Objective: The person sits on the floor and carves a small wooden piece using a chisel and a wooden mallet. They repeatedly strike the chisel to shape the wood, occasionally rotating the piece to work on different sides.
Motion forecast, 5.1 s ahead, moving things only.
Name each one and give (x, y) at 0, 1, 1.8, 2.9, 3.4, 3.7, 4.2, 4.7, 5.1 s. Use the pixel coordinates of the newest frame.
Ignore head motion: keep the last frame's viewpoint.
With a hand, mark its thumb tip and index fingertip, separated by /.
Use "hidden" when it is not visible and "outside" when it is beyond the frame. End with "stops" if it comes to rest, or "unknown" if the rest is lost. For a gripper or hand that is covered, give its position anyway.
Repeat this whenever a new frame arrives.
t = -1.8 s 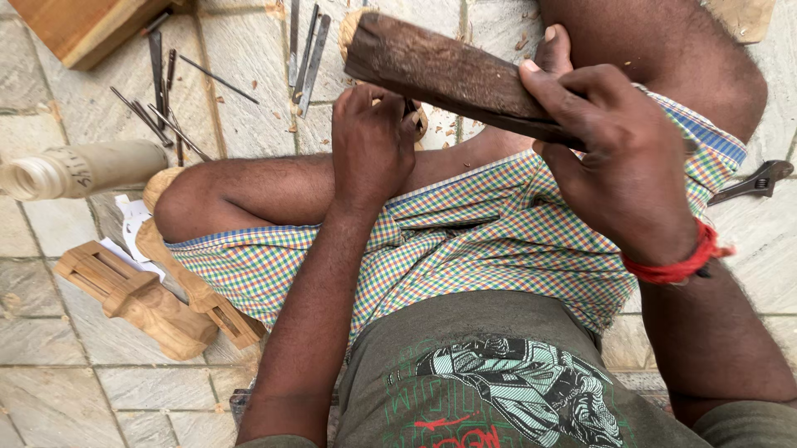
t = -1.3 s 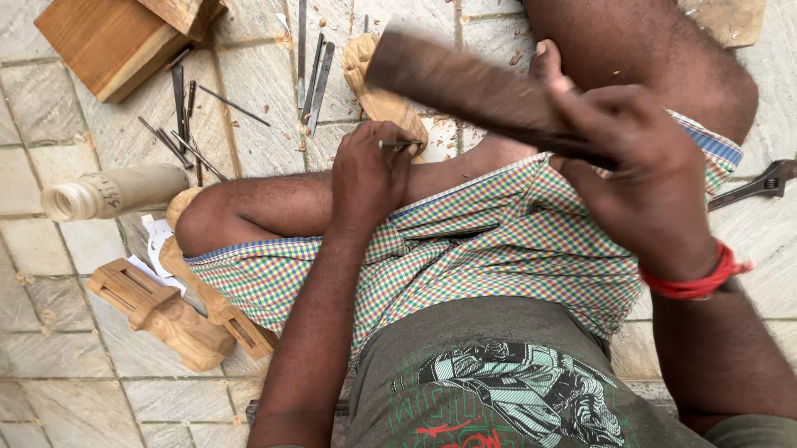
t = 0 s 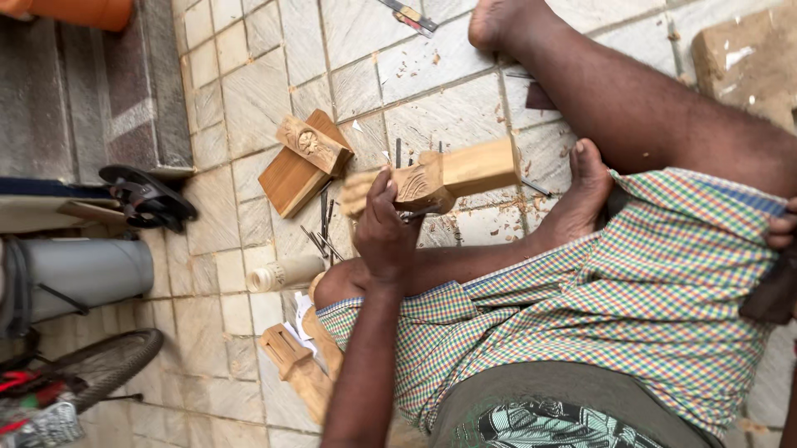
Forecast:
carved wooden paw leg: (433, 178) (404, 189) (475, 212) (468, 167) (453, 173) (454, 186) (452, 195) (457, 207) (457, 207)
thin dark metal chisel: (415, 214) (410, 219) (437, 244) (445, 213) (428, 196) (429, 194) (369, 185) (385, 193) (385, 198)
left hand: (426, 200)/(393, 186) (414, 201)/(377, 203) (489, 266)/(470, 234) (480, 220)/(440, 191) (456, 199)/(446, 190) (447, 211)/(439, 209) (369, 167)/(400, 180) (404, 194)/(393, 189) (402, 198)/(391, 196)

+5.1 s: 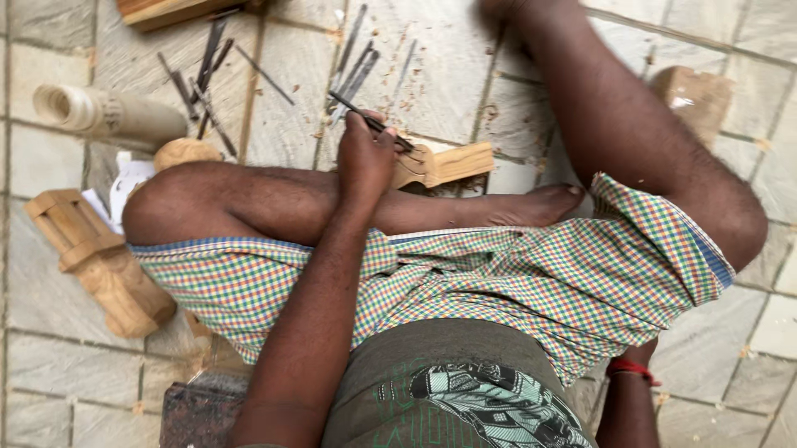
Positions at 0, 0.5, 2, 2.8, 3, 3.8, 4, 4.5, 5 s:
dark wooden mallet: hidden hidden hidden (376, 58) (369, 61) (379, 79) (359, 70) (374, 82) (377, 87)
thin dark metal chisel: (370, 121) (383, 124) (380, 124) (389, 120) (394, 123) (398, 130) (388, 127) (392, 133) (389, 137)
left hand: (392, 129)/(378, 121) (403, 132)/(389, 124) (400, 131)/(388, 122) (408, 130)/(393, 124) (406, 131)/(394, 122) (406, 131)/(394, 126) (407, 128)/(395, 130) (413, 131)/(392, 137) (411, 128)/(394, 142)
right hand: (641, 302)/(644, 296) (539, 215)/(542, 184) (440, 84)/(440, 59) (420, 88)/(398, 42) (417, 81)/(399, 44) (418, 78)/(386, 53) (416, 83)/(384, 55) (416, 78)/(386, 62) (413, 88)/(385, 73)

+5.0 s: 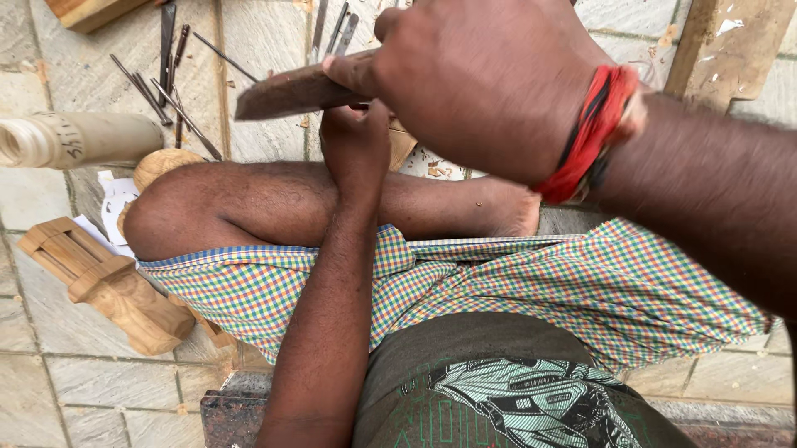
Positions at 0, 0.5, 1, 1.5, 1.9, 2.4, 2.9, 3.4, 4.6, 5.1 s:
dark wooden mallet: (324, 85) (315, 86) (342, 95) (544, 12) (700, 31) (669, 16) (660, 2) outside (665, 3) (673, 6)
thin dark metal chisel: (359, 107) (346, 96) (332, 84) (316, 69) (380, 38) (409, 24) (308, 71) (277, 54) (269, 43) (291, 71)
left hand: (384, 93)/(366, 111) (381, 99)/(371, 118) (379, 110)/(378, 131) (354, 67)/(330, 47) (396, 63)/(383, 47) (408, 50)/(404, 30) (309, 106)/(306, 103) (285, 87)/(277, 92) (300, 88)/(300, 87) (295, 78)/(279, 82)
right hand: (373, 83)/(331, 61) (392, 94)/(344, 73) (413, 96)/(364, 82) (551, 56)/(557, 21) (700, 15)/(680, 24) (669, 16)/(657, 32) (645, 20)/(648, 17) (653, 22)/(646, 21) (666, 21)/(660, 13) (676, 22)/(653, 40)

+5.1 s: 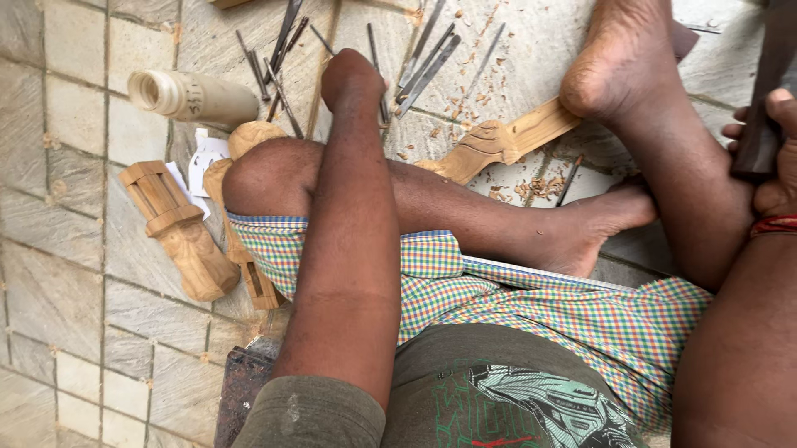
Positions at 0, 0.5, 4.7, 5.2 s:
dark wooden mallet: (770, 87) outside hidden (418, 105)
thin dark metal chisel: (377, 72) (415, 69) (430, 105) (434, 108)
left hand: (380, 79)/(363, 80) (433, 79)/(415, 56) (446, 110)/(424, 109) (448, 111)/(433, 117)
right hand: (770, 103)/(740, 115) (751, 95)/(782, 68) unknown

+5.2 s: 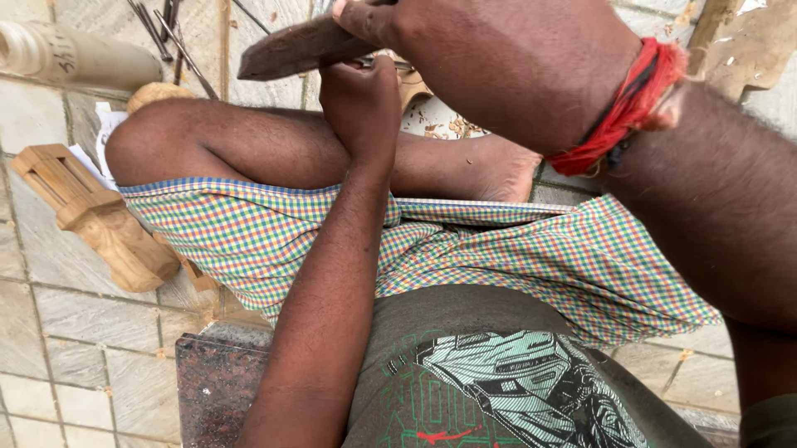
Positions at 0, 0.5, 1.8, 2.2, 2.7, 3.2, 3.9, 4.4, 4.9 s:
dark wooden mallet: (324, 44) hidden outside outside outside outside outside outside outside
carved wooden paw leg: (411, 85) (411, 85) (456, 67) (468, 80) (427, 45) (460, 46) (436, 28) (422, 68) (422, 68)
thin dark metal chisel: (365, 61) outside (279, 31) stops
left hand: (380, 62)/(366, 71) outside (435, 114)/(407, 65) (438, 120)/(414, 77) (430, 68)/(445, 46) (432, 68)/(406, 19) (413, 81)/(385, 30) (356, 31)/(357, 36) (334, 6)/outside

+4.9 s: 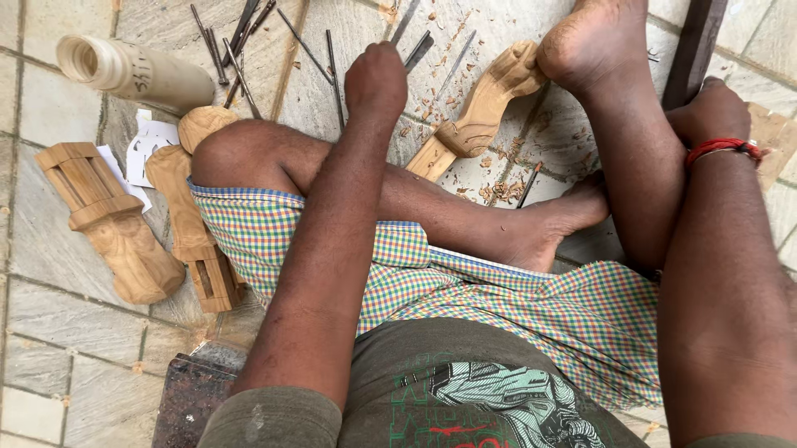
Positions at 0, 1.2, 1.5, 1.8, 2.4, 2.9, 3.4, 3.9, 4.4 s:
dark wooden mallet: (695, 52) (725, 57) (719, 63) (697, 71) (416, 113) (414, 138) (407, 154) (419, 154) (469, 144)
flat-tipped metal chisel: (416, 50) (413, 113) (411, 125) (417, 132) (412, 150) hidden hidden hidden hidden
left hand: (392, 71)/(384, 64) (433, 110)/(427, 105) (432, 116)/(425, 119) (433, 123)/(427, 131) (437, 140)/(436, 141) (441, 147)/(432, 137) (456, 149)/(445, 139) (449, 152)/(443, 146) (448, 153)/(445, 149)
right hand: (659, 112)/(695, 102) (717, 90)/(734, 82) (711, 83)/(729, 79) (662, 72)/(679, 77) (505, 160)/(527, 96) (494, 174)/(513, 108) (486, 169)/(477, 116) (496, 176)/(487, 117) (495, 166)/(487, 116)

